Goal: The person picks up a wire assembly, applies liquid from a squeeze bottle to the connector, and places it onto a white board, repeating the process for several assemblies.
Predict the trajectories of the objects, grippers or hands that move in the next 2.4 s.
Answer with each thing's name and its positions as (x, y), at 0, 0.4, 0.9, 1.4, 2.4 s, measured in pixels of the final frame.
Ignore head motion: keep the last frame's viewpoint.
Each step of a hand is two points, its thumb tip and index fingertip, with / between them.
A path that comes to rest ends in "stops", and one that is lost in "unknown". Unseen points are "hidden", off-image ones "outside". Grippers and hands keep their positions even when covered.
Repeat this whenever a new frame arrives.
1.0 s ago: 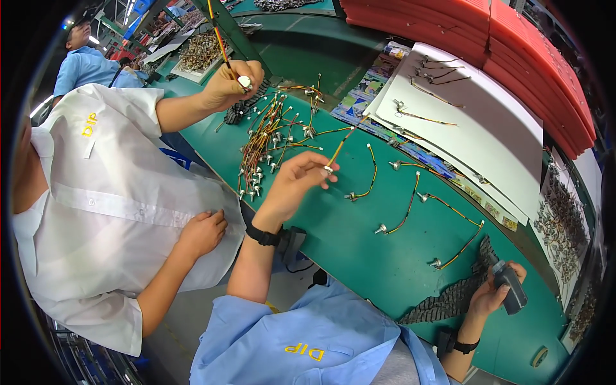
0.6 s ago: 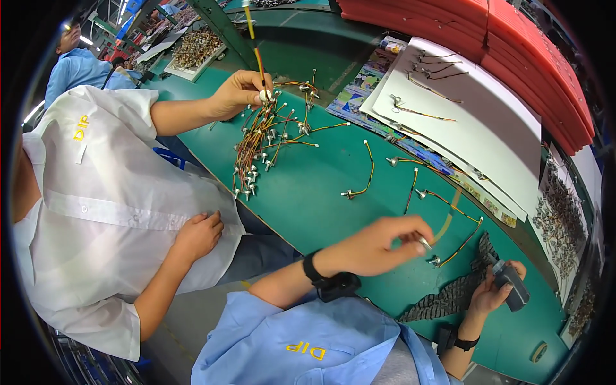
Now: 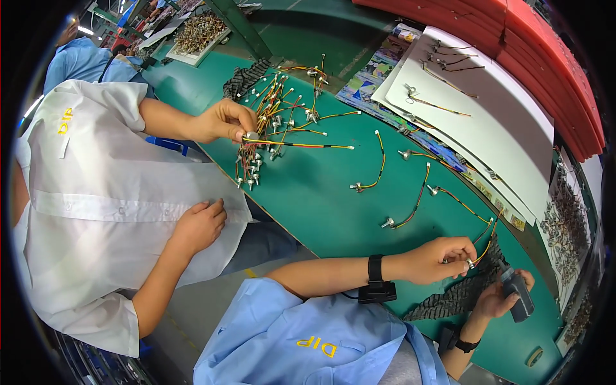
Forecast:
wire assembly with metal potentiometer: (487, 248) (487, 248) (490, 242) (485, 236) (482, 233)
right hand: (518, 296)/(520, 271) (515, 302)/(520, 276) (516, 304)/(525, 277) (515, 302)/(522, 274) (510, 276)/(516, 269)

